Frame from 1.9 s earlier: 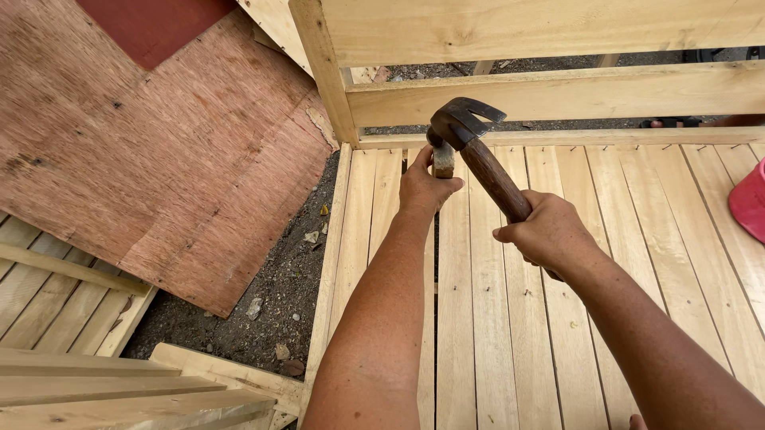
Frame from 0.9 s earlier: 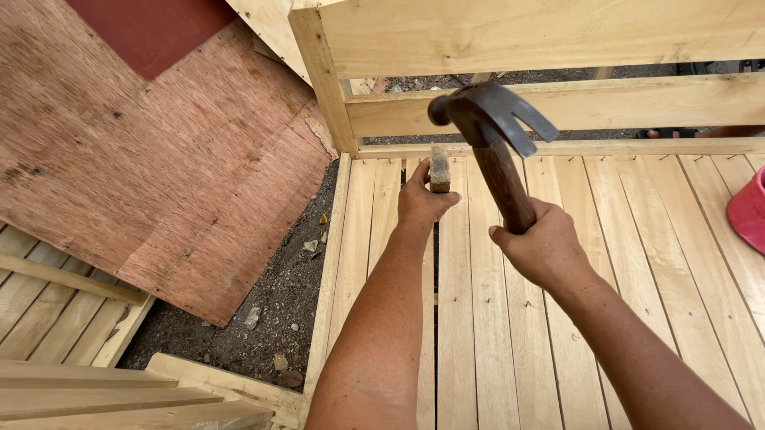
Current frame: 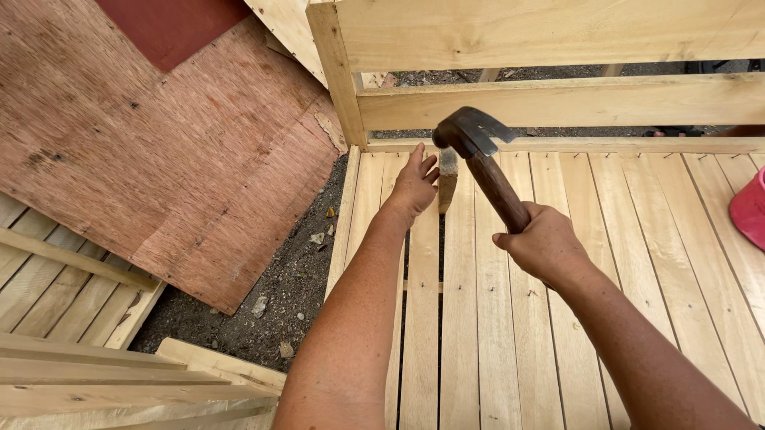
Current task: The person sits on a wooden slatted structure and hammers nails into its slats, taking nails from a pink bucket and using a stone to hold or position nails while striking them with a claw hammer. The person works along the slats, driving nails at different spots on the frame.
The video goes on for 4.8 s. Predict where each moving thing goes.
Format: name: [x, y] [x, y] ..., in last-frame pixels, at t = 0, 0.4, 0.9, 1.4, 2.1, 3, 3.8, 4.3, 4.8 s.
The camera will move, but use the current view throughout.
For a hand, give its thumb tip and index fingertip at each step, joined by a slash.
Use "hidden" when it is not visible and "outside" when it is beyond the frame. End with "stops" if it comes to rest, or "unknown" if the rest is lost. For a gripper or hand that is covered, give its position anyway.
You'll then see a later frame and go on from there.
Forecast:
claw hammer with wooden handle: [486, 173] [527, 210] [513, 252] [512, 258] [476, 248] [490, 204] [474, 227] [506, 163] [487, 172]
wooden wedge block: [447, 178] [451, 182] [464, 163] [463, 186] [438, 178] [451, 183] [462, 212] [454, 171] [447, 177]
left hand: [426, 197]/[422, 142] [455, 142]/[446, 130] [482, 152]/[477, 146] [507, 161]/[498, 157] [441, 140]/[439, 145] [466, 213]/[455, 163] [472, 242]/[465, 189] [473, 197]/[453, 151] [464, 198]/[445, 151]
right hand: [489, 233]/[505, 232] [515, 263]/[531, 260] [515, 294]/[521, 289] [516, 300]/[521, 296] [450, 272]/[464, 275] [472, 232]/[483, 233] [451, 248]/[455, 252] [494, 223]/[510, 215] [491, 231]/[507, 227]

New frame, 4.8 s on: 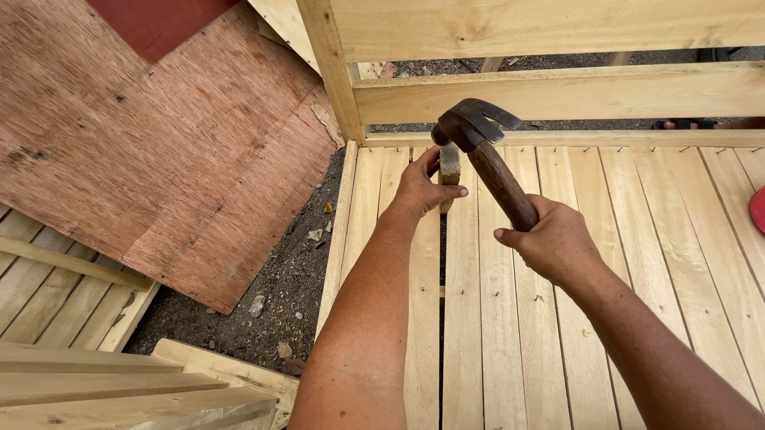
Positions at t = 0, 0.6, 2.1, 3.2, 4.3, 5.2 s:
claw hammer with wooden handle: [493, 171] [489, 177] [494, 181] [485, 177] [481, 195] [483, 198]
left hand: [468, 197]/[447, 146] [463, 194]/[439, 147] [417, 229]/[409, 178] [393, 243]/[408, 196] [403, 245]/[411, 202] [398, 252]/[415, 206]
right hand: [497, 235]/[514, 230] [507, 237]/[521, 233] [509, 246]/[522, 237] [500, 239]/[516, 230] [494, 245]/[506, 233] [492, 256]/[505, 248]

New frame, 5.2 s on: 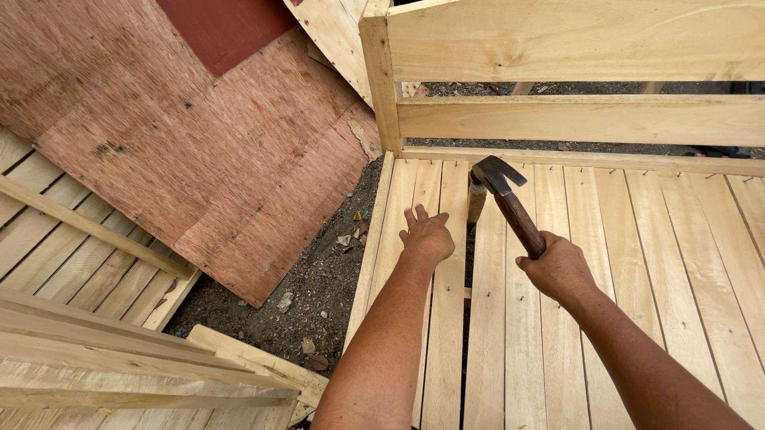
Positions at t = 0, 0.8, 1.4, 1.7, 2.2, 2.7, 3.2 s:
claw hammer with wooden handle: [512, 208] [509, 211] [486, 305] [491, 311] [493, 314] [483, 311] [481, 316]
left hand: [428, 253]/[446, 213] [433, 253]/[445, 216] [425, 246]/[426, 226] [432, 247]/[440, 220] [436, 236]/[444, 205] [407, 199]/[400, 187] [414, 203]/[407, 194]
right hand: [517, 262]/[530, 256] [514, 265]/[530, 259] [498, 352]/[507, 351] [501, 365]/[511, 365] [499, 363]/[511, 363] [489, 347]/[500, 343] [495, 361]/[501, 357]

